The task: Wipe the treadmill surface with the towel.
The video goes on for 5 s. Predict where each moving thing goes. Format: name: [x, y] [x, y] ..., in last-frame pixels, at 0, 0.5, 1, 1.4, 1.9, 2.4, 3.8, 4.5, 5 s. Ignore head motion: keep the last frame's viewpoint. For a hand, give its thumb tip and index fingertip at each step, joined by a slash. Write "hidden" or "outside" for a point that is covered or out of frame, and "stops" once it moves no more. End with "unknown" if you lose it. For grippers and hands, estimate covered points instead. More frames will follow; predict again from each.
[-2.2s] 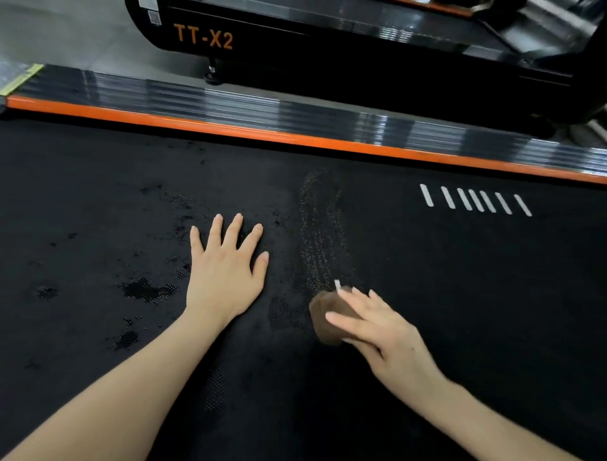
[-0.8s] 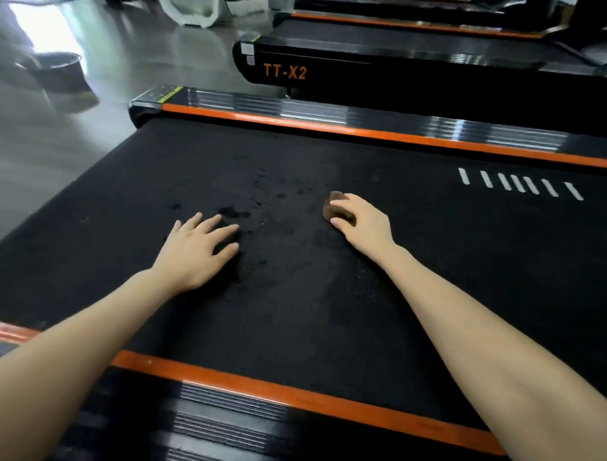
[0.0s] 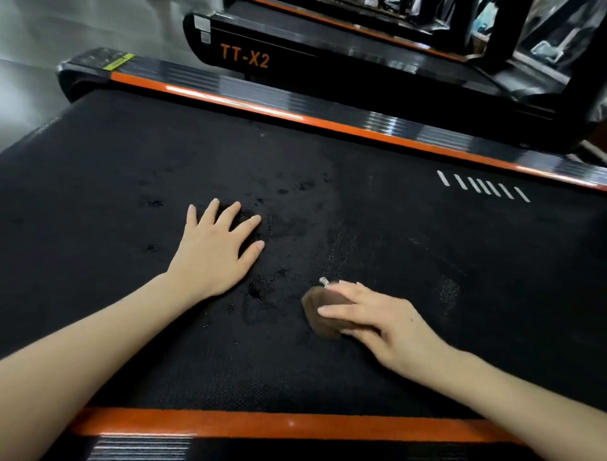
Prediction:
brown towel: [327, 311] [296, 278] [305, 296] [337, 362] [369, 372] [320, 236] [293, 208] [303, 163] [283, 134]
left hand: [262, 242]/[254, 218] [261, 241]/[258, 214] [261, 240]/[254, 216] [260, 242]/[254, 216] [259, 239]/[257, 213] [260, 240]/[257, 215] [239, 170]/[236, 165] stops
right hand: [337, 329]/[317, 314] [306, 290]/[290, 273] [323, 307]/[302, 289] [343, 378]/[319, 351] [385, 396]/[355, 377] [330, 246]/[316, 229] [295, 213]/[288, 202] [307, 169]/[304, 156] [291, 139]/[286, 131]

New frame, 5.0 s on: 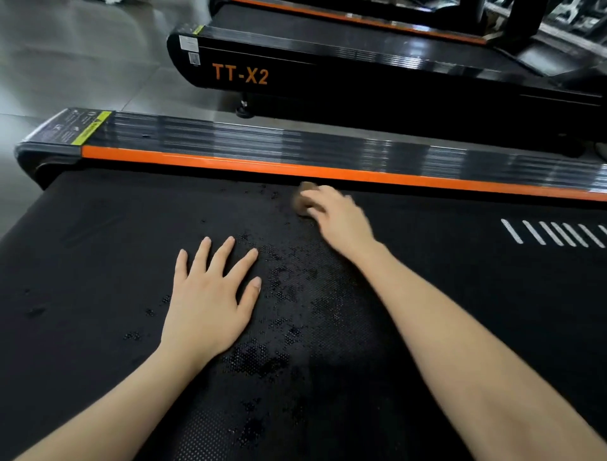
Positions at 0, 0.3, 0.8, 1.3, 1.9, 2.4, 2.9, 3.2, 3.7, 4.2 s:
brown towel: [304, 199] [361, 188] [308, 352] [274, 432] outside outside outside [276, 419] outside outside
left hand: [256, 278]/[250, 255] [257, 278]/[250, 256] [255, 278]/[249, 252] [244, 267]/[250, 247] [213, 322]/[216, 290] [156, 433]/[160, 376] [161, 441]/[161, 380] [148, 445]/[169, 386] [125, 444]/[158, 396] [103, 441]/[140, 404]
right hand: [316, 207]/[308, 194] [349, 193]/[350, 190] [327, 371]/[302, 352] [299, 451]/[263, 435] outside outside outside [286, 429]/[261, 393] outside outside

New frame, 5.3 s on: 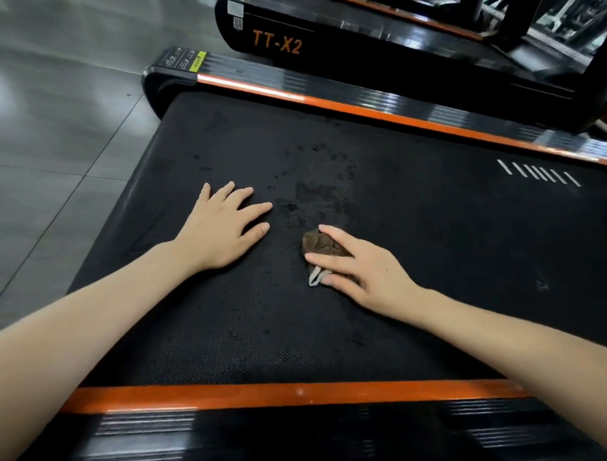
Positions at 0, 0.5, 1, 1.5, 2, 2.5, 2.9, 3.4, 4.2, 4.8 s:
brown towel: [323, 251] [330, 166] [331, 144] [349, 132] [356, 127] [360, 124] [311, 110] [312, 155] [296, 167] [286, 124]
left hand: [271, 225]/[271, 201] [278, 184]/[276, 162] [283, 156]/[280, 143] [280, 160]/[276, 153] [278, 163]/[276, 156] [280, 164]/[277, 155] [280, 163]/[277, 155] [280, 160]/[278, 152] [262, 153]/[267, 141] [261, 153]/[255, 143]
right hand: [321, 276]/[305, 258] [322, 175]/[319, 165] [323, 150]/[321, 145] [342, 137]/[343, 133] [343, 131]/[350, 125] [351, 123]/[353, 125] [304, 108]/[315, 84] [309, 167]/[301, 161] [293, 179]/[284, 174] [278, 137]/[274, 140]

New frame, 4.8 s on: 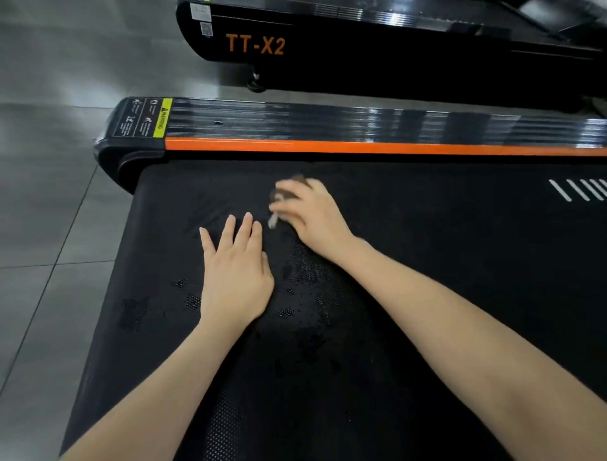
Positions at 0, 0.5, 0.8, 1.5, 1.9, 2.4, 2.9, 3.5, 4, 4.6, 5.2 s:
brown towel: [288, 194] [356, 156] [272, 163] [379, 456] [489, 393] outside outside outside [299, 377] [269, 265] [445, 391]
left hand: [263, 251]/[253, 225] [263, 251]/[253, 232] [263, 251]/[252, 231] [269, 293]/[270, 260] [301, 398]/[291, 344] [297, 400]/[289, 343] [289, 401]/[288, 347] [236, 397]/[217, 341] [234, 395]/[217, 343] [234, 393]/[217, 344] [233, 389]/[216, 336]
right hand: [281, 213]/[275, 214] [347, 161]/[343, 156] [264, 176]/[258, 164] outside/[352, 418] [483, 411]/[465, 373] outside outside outside [294, 415]/[280, 400] [259, 286]/[250, 288] [435, 421]/[418, 394]

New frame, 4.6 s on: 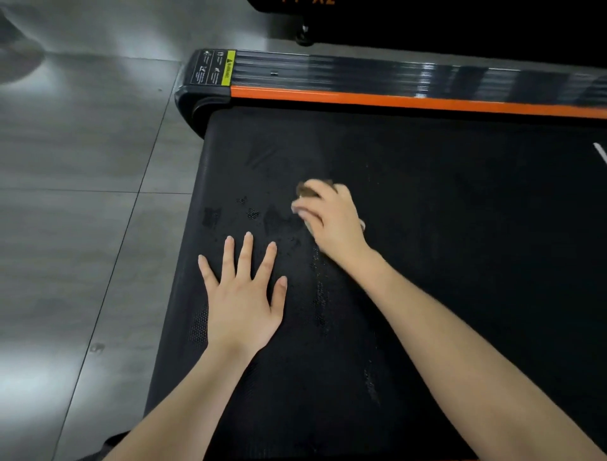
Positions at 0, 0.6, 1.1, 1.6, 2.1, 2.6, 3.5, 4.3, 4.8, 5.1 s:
brown towel: [311, 193] [435, 293] [450, 296] [393, 324] [381, 290] [398, 192] [304, 173] [306, 147] [381, 261] [275, 340]
left hand: [281, 277]/[268, 248] [280, 274]/[269, 240] [283, 280]/[272, 248] [249, 253]/[253, 220] [258, 227]/[268, 200] [259, 230]/[264, 211] [260, 229]/[267, 207] [259, 224]/[266, 204] [245, 224]/[250, 203] [220, 265]/[227, 237]
right hand: [302, 208]/[295, 211] [428, 317]/[418, 299] [438, 325]/[433, 296] [385, 357]/[377, 330] [360, 308]/[355, 287] [391, 203]/[386, 188] [294, 185]/[286, 177] [299, 161]/[293, 148] [363, 277]/[359, 258] [250, 375]/[243, 350]

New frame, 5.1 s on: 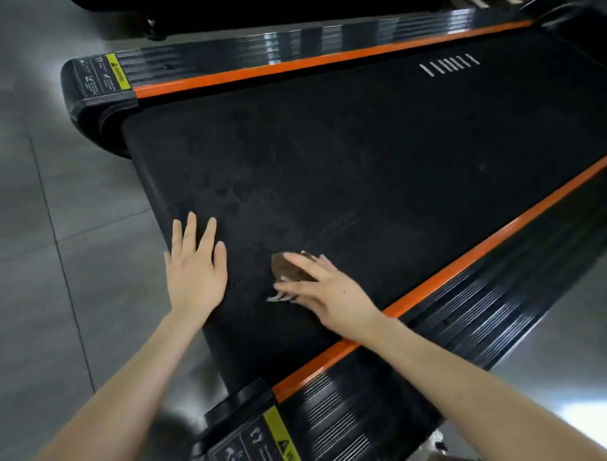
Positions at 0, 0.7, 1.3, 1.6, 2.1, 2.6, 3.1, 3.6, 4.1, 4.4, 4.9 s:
brown towel: [293, 273] [349, 280] [331, 291] [335, 286] [309, 235] [242, 162] [239, 168] [241, 151] [242, 167] [211, 114] [238, 100]
left hand: [218, 241]/[209, 219] [321, 240]/[315, 230] [346, 315]/[352, 296] [355, 285]/[350, 282] [323, 249]/[323, 221] [258, 161]/[249, 151] [256, 153]/[250, 140] [252, 156]/[250, 144] [250, 178]/[259, 164] [217, 116]/[219, 100] [243, 102]/[250, 87]
right hand: [294, 297]/[276, 288] [396, 257]/[389, 240] [402, 261]/[399, 248] [403, 265]/[398, 246] [372, 245]/[372, 224] [332, 204]/[331, 187] [332, 206]/[331, 189] [280, 171]/[281, 157] [278, 171]/[280, 154] stops

